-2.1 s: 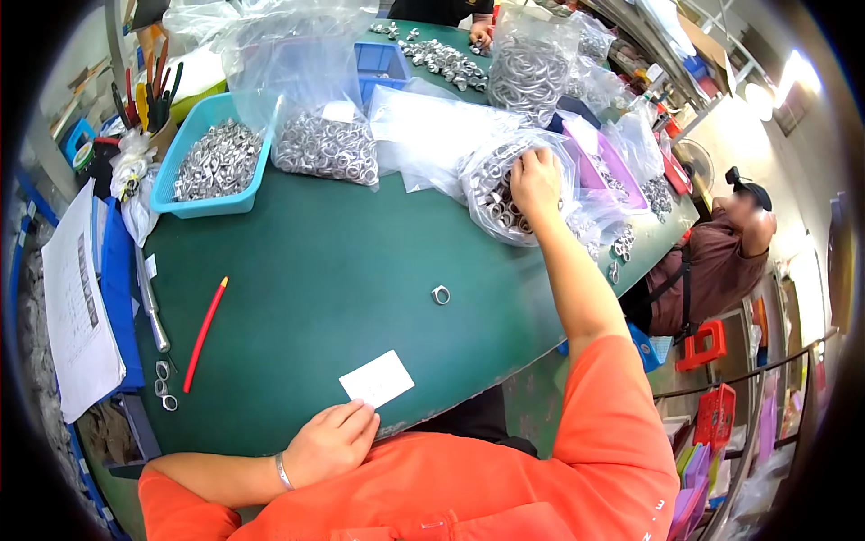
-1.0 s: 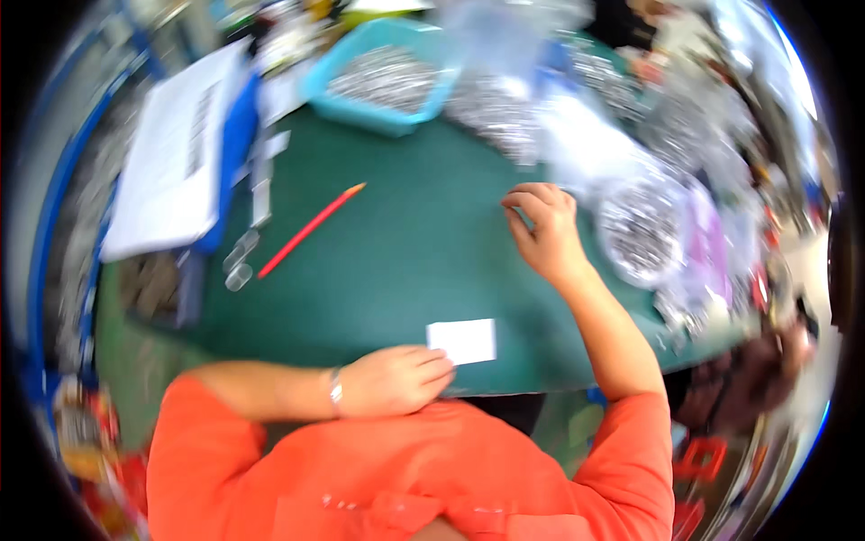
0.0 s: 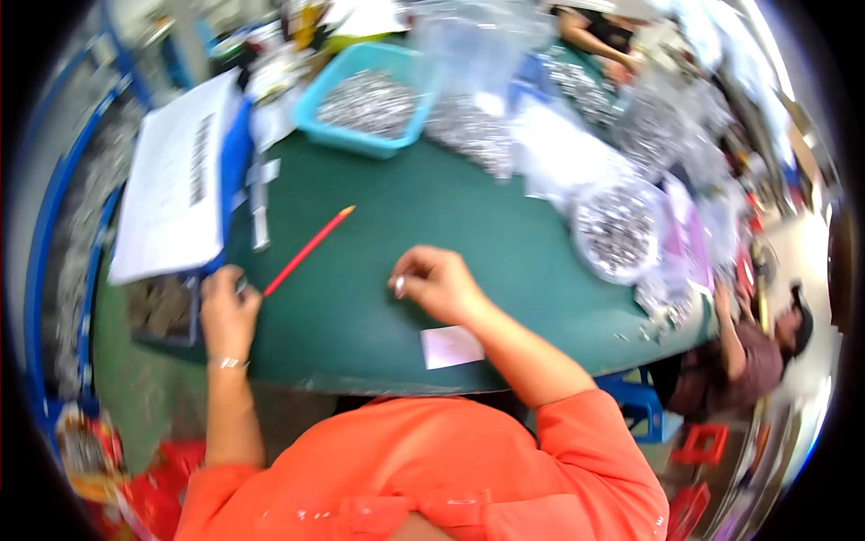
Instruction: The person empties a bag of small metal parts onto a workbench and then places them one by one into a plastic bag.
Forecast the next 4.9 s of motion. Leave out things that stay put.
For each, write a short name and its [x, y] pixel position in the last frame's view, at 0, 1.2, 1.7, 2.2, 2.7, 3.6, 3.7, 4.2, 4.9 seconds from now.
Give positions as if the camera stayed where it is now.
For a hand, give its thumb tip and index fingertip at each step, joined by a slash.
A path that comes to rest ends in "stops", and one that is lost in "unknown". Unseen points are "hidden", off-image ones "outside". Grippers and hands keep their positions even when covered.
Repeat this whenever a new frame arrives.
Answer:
silver metal ring: [400, 285] [608, 310] [575, 304] [583, 315] [577, 320] [635, 278] [625, 268] [747, 207] [721, 195]
small bunch of silver rings: [241, 285] [566, 294] [566, 299] [564, 298] [565, 308] [632, 267] [622, 258] [746, 199] [711, 185]
large clear bag of metal rings: [618, 229] [618, 229] [618, 229] [618, 229] [618, 229] [608, 228] [604, 229] [662, 211] [646, 208]
left hand: [244, 290]/[236, 273] [581, 290]/[580, 274] [573, 305]/[577, 279] [574, 295]/[575, 269] [569, 299]/[567, 287] [585, 227]/[556, 220] [580, 216]/[557, 232] [698, 135]/[687, 151] [598, 201]/[589, 201]
right hand: [400, 283]/[398, 276] [604, 302]/[606, 296] [574, 301]/[579, 285] [577, 305]/[572, 295] [567, 312]/[568, 291] [631, 277]/[636, 264] [626, 271]/[630, 260] [741, 205]/[740, 194] [712, 189]/[707, 177]

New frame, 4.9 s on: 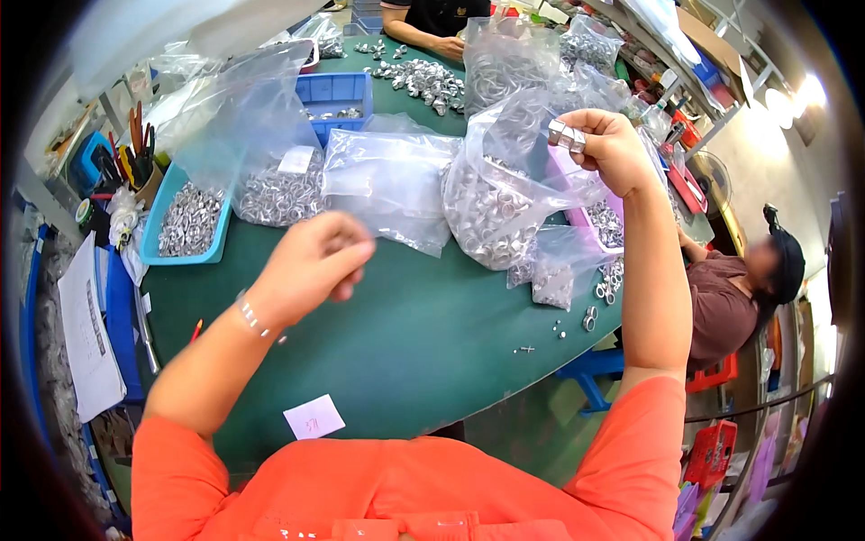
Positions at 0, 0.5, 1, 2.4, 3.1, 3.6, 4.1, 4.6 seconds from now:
pale pink paper label: [314, 418] [314, 418] [323, 417] [390, 298] [453, 232] [498, 184] stops
red pencil: [197, 329] [197, 329] [197, 329] [197, 329] [197, 329] [163, 330] [155, 361] [155, 361]
small clear plastic bag: [556, 273] [556, 273] [556, 273] [556, 273] [556, 273] [557, 273] [492, 356] [341, 354]
heap of small silver charms: [551, 287] [551, 287] [551, 287] [551, 287] [551, 287] [548, 284] [483, 362] [348, 370]
left hand: [369, 249]/[364, 250] [264, 391]/[265, 388] [317, 422]/[305, 402] [161, 320]/[152, 290] [162, 319]/[156, 311] [160, 329]/[158, 317] [251, 351]/[243, 325] [316, 407]/[302, 393]
right hand: [566, 139]/[555, 127] [571, 146]/[549, 117] [338, 407]/[320, 386] [393, 302]/[391, 296] [620, 117]/[618, 105] [547, 277]/[571, 258] [547, 311]/[527, 322] [398, 399]/[395, 359]

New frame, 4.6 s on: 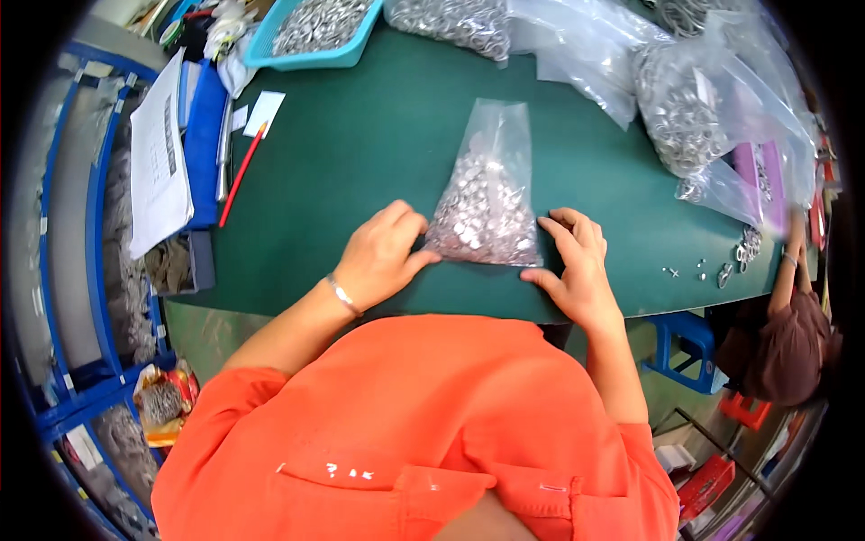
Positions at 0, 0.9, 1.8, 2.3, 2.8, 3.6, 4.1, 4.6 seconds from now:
small clear plastic bag: [487, 196] [485, 205] [443, 238] [468, 236] [539, 108] [476, 136] [521, 109] outside
heap of small silver charms: [482, 219] [478, 168] [466, 173] [474, 174] [474, 189] stops
left hand: [432, 253]/[422, 231] [413, 213]/[392, 191] [360, 223]/[349, 213] [436, 253]/[425, 205] [469, 91]/[469, 78] [376, 62]/[407, 56] [439, 90]/[436, 87] [389, 123]/[382, 122]
right hand: [530, 270]/[546, 222] [587, 232]/[591, 242] [530, 298]/[553, 265] [579, 255]/[604, 255] [605, 99]/[660, 48] [564, 171]/[562, 175] [566, 142]/[564, 143] [615, 33]/[602, 3]

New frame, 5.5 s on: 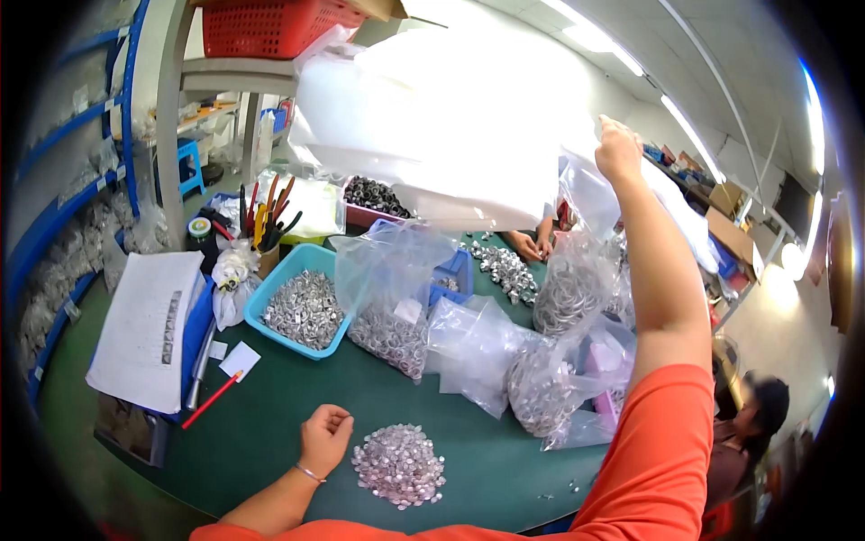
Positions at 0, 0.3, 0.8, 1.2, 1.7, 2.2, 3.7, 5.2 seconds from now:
large clear plastic bag: hidden [579, 123] [601, 114] [732, 153] [507, 506] outside outside outside
left hand: [350, 419]/[346, 416] [352, 431]/[348, 429] [351, 431]/[347, 430] [367, 436]/[360, 423] [443, 490]/[499, 485] outside outside [408, 513]/[420, 509]
right hand: [608, 141]/[600, 118] [588, 137]/[583, 119] [637, 88]/[630, 92] [778, 154]/[770, 159] [573, 497]/[574, 489] outside/[556, 511] outside outside

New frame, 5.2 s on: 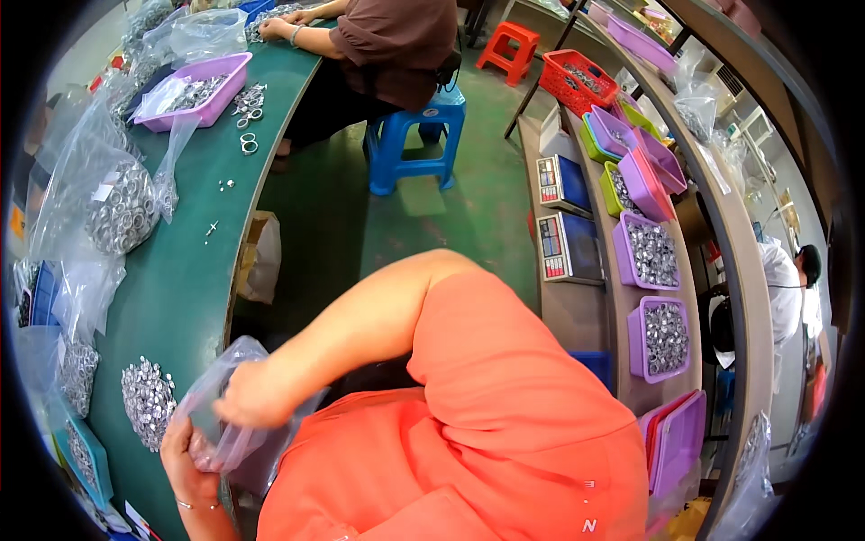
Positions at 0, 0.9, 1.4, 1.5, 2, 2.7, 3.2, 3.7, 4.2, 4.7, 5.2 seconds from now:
large clear plastic bag: [236, 413] [277, 407] [271, 403] [272, 411] [274, 402] [272, 403] [274, 407] [272, 400] [270, 391] stops
small silver charm: hidden hidden [187, 390] [187, 390] [189, 389] [189, 388] [186, 393] [190, 381] [159, 379] hidden hidden
small silver charm: hidden hidden hidden hidden [188, 394] [188, 394] [188, 394] [203, 377] stops
left hand: [186, 423]/[191, 401] [295, 467]/[291, 463] [293, 461]/[294, 459] [291, 461]/[292, 458] [297, 466]/[298, 462] [294, 464]/[292, 465] [295, 463]/[292, 464] [295, 463]/[293, 462] [296, 458]/[298, 455] [298, 449]/[301, 441] [298, 455]/[302, 437]
right hand: [256, 419]/[245, 406] [176, 391]/[157, 400] [200, 367]/[181, 378] [246, 402]/[225, 420] [214, 361]/[204, 361] [212, 360]/[203, 360] [210, 369]/[202, 368] [212, 357]/[208, 355] [182, 350]/[168, 343] [89, 403]/[91, 401] [78, 399]/[77, 401]

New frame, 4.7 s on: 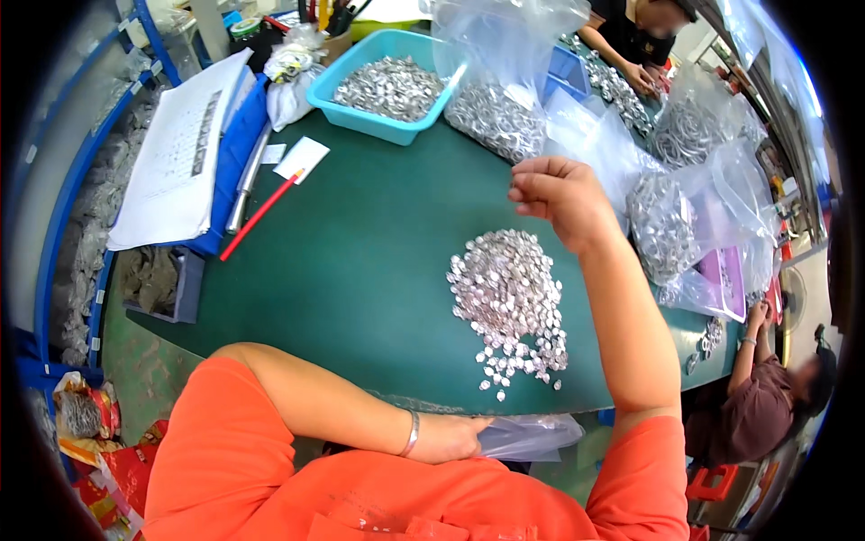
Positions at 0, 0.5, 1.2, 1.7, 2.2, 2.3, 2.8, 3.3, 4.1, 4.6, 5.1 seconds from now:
large clear plastic bag: [527, 436] [527, 433] [518, 437] [514, 439] [516, 439] [516, 439] [514, 440] [521, 439] [510, 442] [516, 439] [509, 440]
small silver charm: hidden hidden [545, 374] [545, 374] [545, 374] [545, 374] [546, 375] [560, 388] hidden hidden hidden
left hand: [466, 458]/[464, 451] [461, 461]/[472, 455] [456, 454]/[453, 448] stops
right hand: [519, 175]/[514, 171] [548, 177]/[534, 161] [572, 392]/[571, 384] [562, 392]/[567, 385] [559, 396]/[578, 387] [561, 396]/[578, 390] [552, 378]/[554, 372] [566, 383]/[564, 380] [534, 401]/[535, 394] [556, 380]/[561, 374] [537, 385]/[541, 378]

